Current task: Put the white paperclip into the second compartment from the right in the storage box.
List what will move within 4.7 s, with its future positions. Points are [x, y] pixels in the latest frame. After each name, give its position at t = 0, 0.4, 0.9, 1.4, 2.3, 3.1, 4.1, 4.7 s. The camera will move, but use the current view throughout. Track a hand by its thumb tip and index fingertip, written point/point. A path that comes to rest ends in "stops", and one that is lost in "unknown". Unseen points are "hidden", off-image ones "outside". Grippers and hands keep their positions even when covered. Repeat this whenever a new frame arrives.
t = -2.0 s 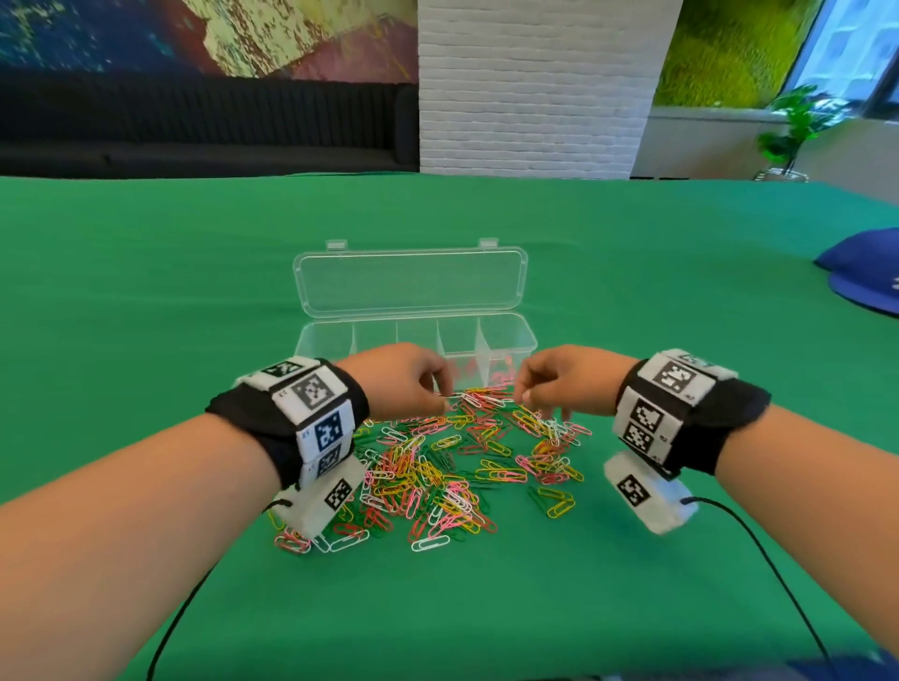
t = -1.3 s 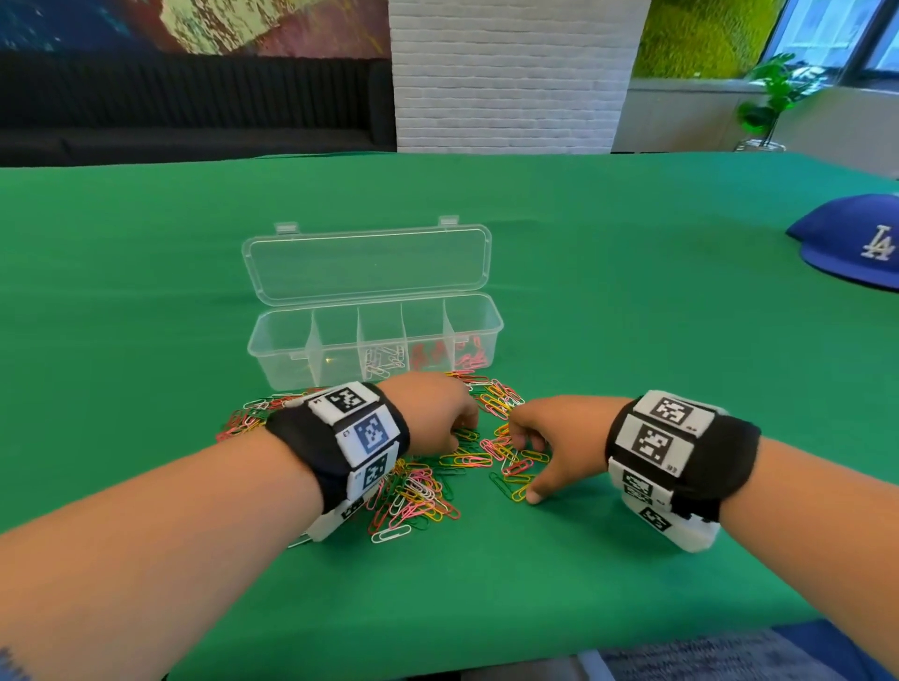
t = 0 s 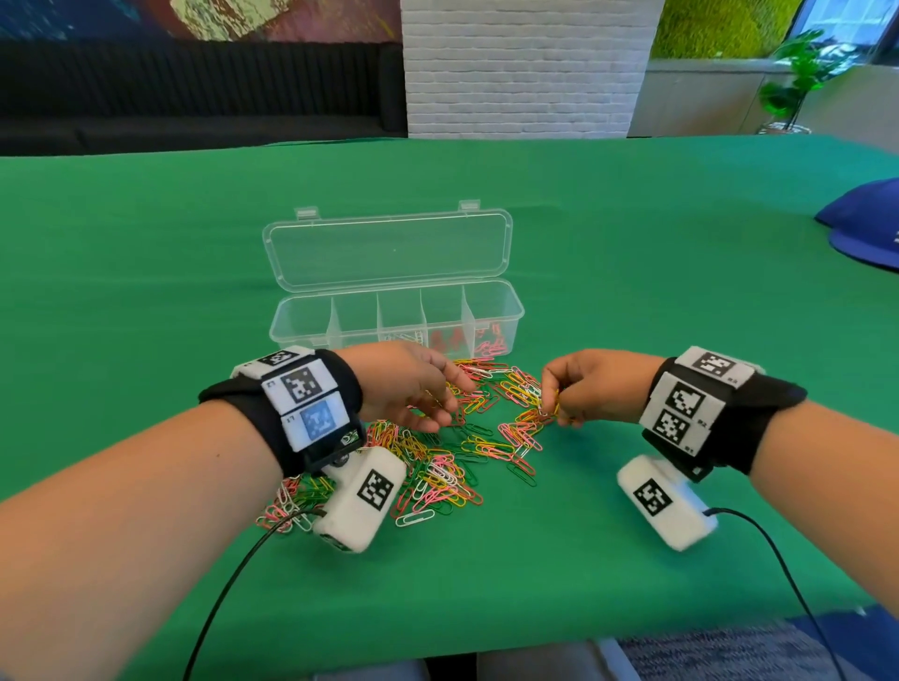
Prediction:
left hand: [437, 401]/[470, 395] [482, 427]/[486, 428] [466, 434]/[478, 427] [473, 437]/[477, 436] [449, 421]/[480, 396] [429, 391]/[424, 414] [471, 423]/[460, 427] [539, 427]/[525, 412]
right hand: [565, 412]/[551, 412] [517, 377]/[560, 394] [531, 387]/[527, 391] [528, 413]/[523, 410] [527, 415]/[517, 405] [532, 396]/[540, 404] [527, 357]/[552, 379] [549, 375]/[538, 380]

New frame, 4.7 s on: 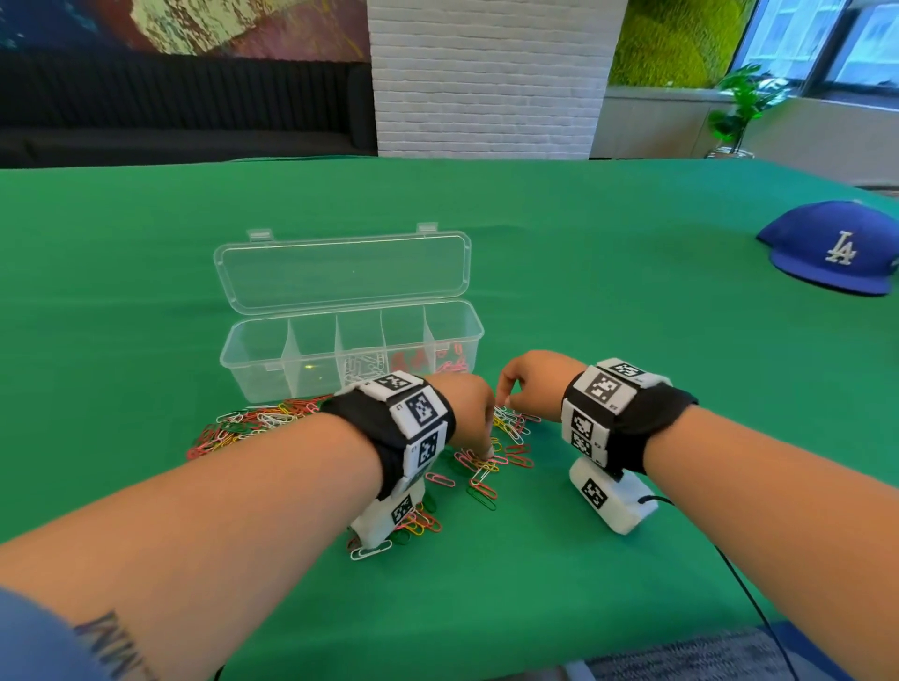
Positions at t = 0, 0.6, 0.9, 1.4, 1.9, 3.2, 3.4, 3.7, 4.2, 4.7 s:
bunch of yellow paperclips: hidden hidden [375, 404] [348, 404] [290, 344] [315, 372] stops
left hand: [498, 448]/[485, 433] [442, 417]/[428, 426] [384, 392]/[388, 402] [354, 402]/[354, 389] [283, 342]/[279, 334] [347, 445]/[361, 429] [389, 463]/[403, 449] [444, 483]/[444, 465] [434, 465]/[434, 468] [392, 409]/[405, 418]
right hand: [509, 395]/[499, 400] [488, 415]/[492, 412] [491, 413]/[494, 413] [494, 384]/[504, 397] [406, 345]/[403, 352] [476, 406]/[460, 411] [492, 444]/[479, 439] [448, 463]/[441, 436] [464, 453]/[455, 447] [464, 432]/[452, 420]

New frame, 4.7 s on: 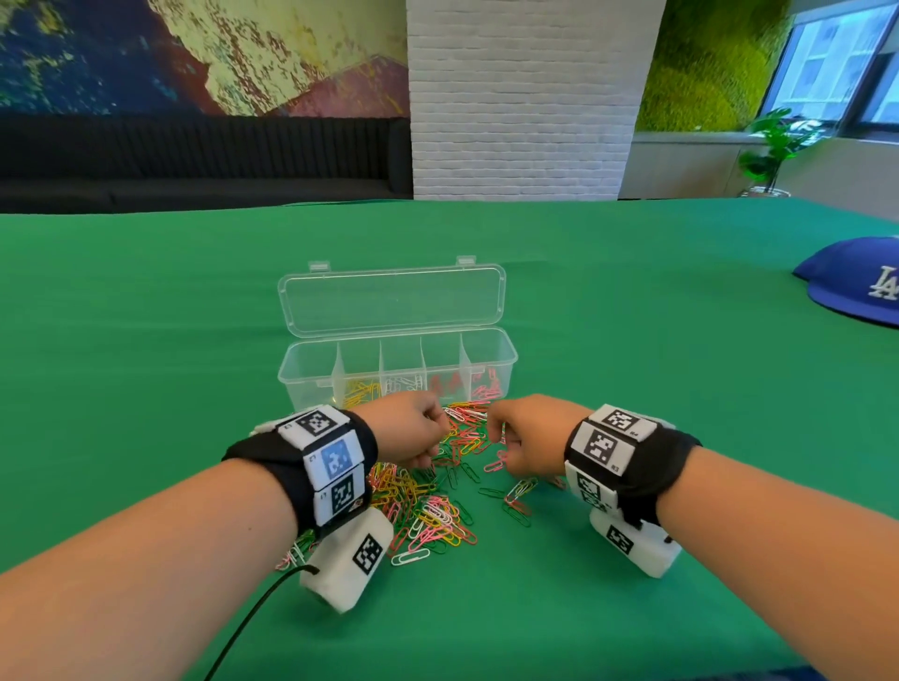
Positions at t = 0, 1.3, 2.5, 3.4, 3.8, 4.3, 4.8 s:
left hand: [432, 425]/[445, 434] [436, 436]/[440, 431] [416, 524]/[413, 509] [452, 531]/[439, 524] [401, 462]/[386, 466] [374, 465]/[354, 446] [367, 462]/[351, 445]
right hand: [500, 451]/[488, 438] [516, 431]/[520, 436] [502, 422]/[510, 425] [526, 423]/[509, 437] [483, 437]/[480, 457] [442, 508]/[445, 499] [475, 437]/[478, 436]

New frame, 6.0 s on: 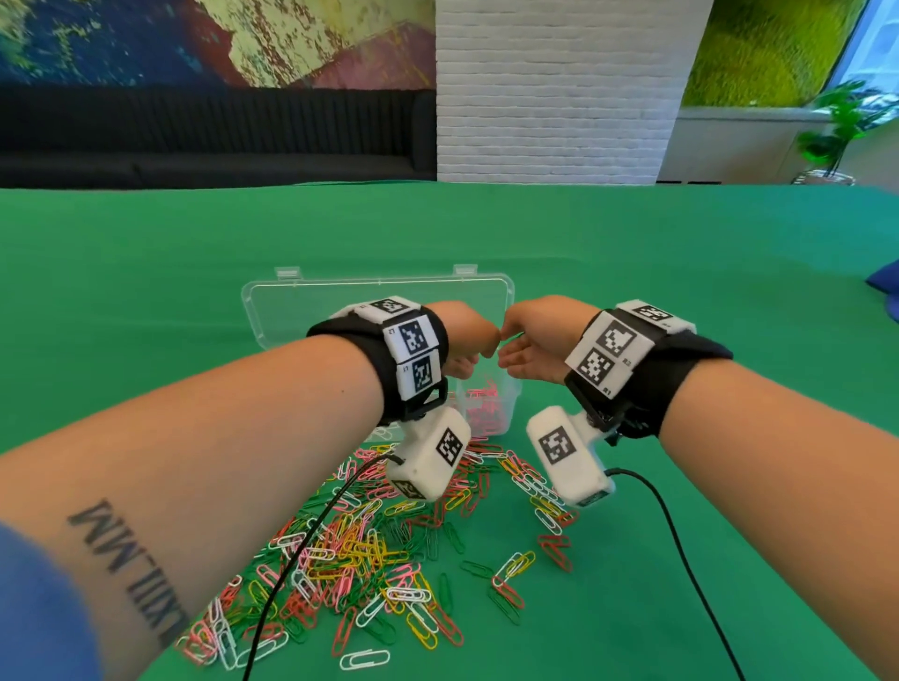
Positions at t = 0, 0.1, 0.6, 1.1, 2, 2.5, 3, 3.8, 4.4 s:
left hand: [484, 344]/[485, 354] [488, 336]/[491, 350] [444, 451]/[457, 448] [498, 464]/[530, 457] [534, 486]/[541, 480] [500, 478]/[491, 472] [471, 452]/[478, 461] [498, 467]/[483, 482] [507, 494]/[498, 476]
right hand: [500, 335]/[495, 346] [499, 333]/[490, 344] [533, 461]/[524, 464] [551, 489]/[552, 490] [579, 461]/[582, 465] [570, 472]/[577, 474] [567, 463]/[564, 485] [551, 508]/[556, 511] [547, 477]/[555, 480]

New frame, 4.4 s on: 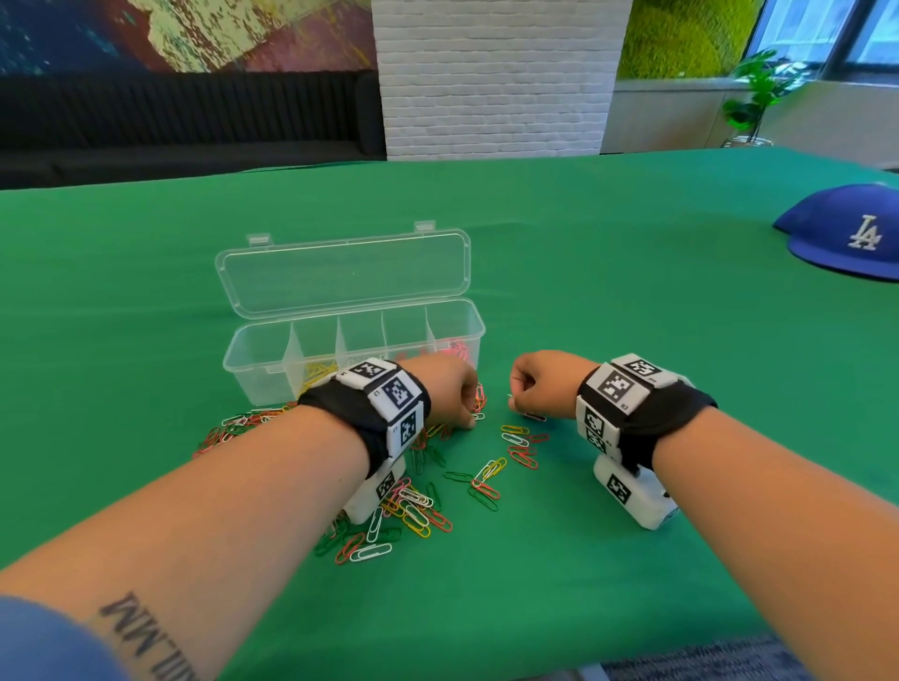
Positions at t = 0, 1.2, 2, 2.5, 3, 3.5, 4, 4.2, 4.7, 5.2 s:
bunch of white paperclips: hidden [510, 435] hidden hidden hidden hidden hidden hidden hidden [511, 385]
left hand: [479, 415]/[470, 404] [421, 394]/[411, 393] [471, 449]/[464, 451] [476, 480]/[483, 466] [498, 479]/[484, 472] [424, 411]/[425, 414] [340, 413]/[343, 430] [357, 429]/[345, 443] [369, 437]/[359, 447] [370, 440]/[358, 452]
right hand: [512, 398]/[518, 396] [501, 438]/[513, 431] [514, 396]/[507, 395] [517, 388]/[507, 394] [526, 379]/[524, 397] [511, 388]/[503, 407] [460, 398]/[450, 375] [457, 403]/[451, 386] [469, 397]/[469, 405] [493, 375]/[489, 379]

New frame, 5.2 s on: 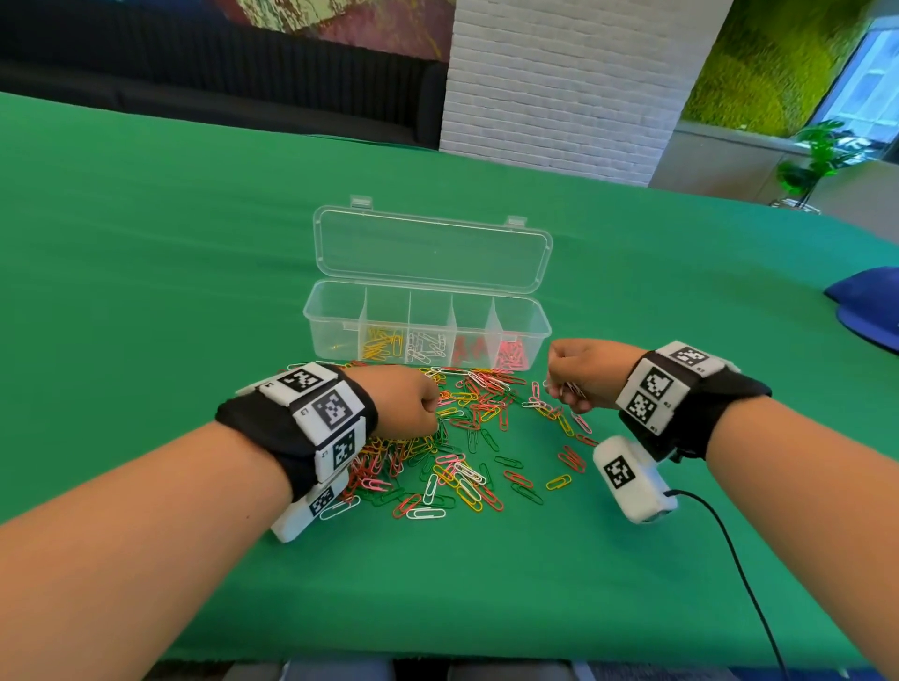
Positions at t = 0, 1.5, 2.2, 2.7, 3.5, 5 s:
bunch of white paperclips: hidden hidden [471, 426] [393, 406] hidden [402, 314]
bunch of white paperclips: [573, 389] hidden hidden hidden hidden [486, 311]
left hand: [433, 413]/[421, 421] [480, 482]/[486, 466] [474, 427]/[470, 424] [392, 400]/[411, 402] [422, 518]/[425, 504] [418, 271]/[423, 301]
right hand: [555, 376]/[553, 379] [539, 396]/[541, 399] [553, 372]/[561, 379] [515, 396]/[507, 428] [432, 490]/[427, 479] [480, 295]/[465, 294]

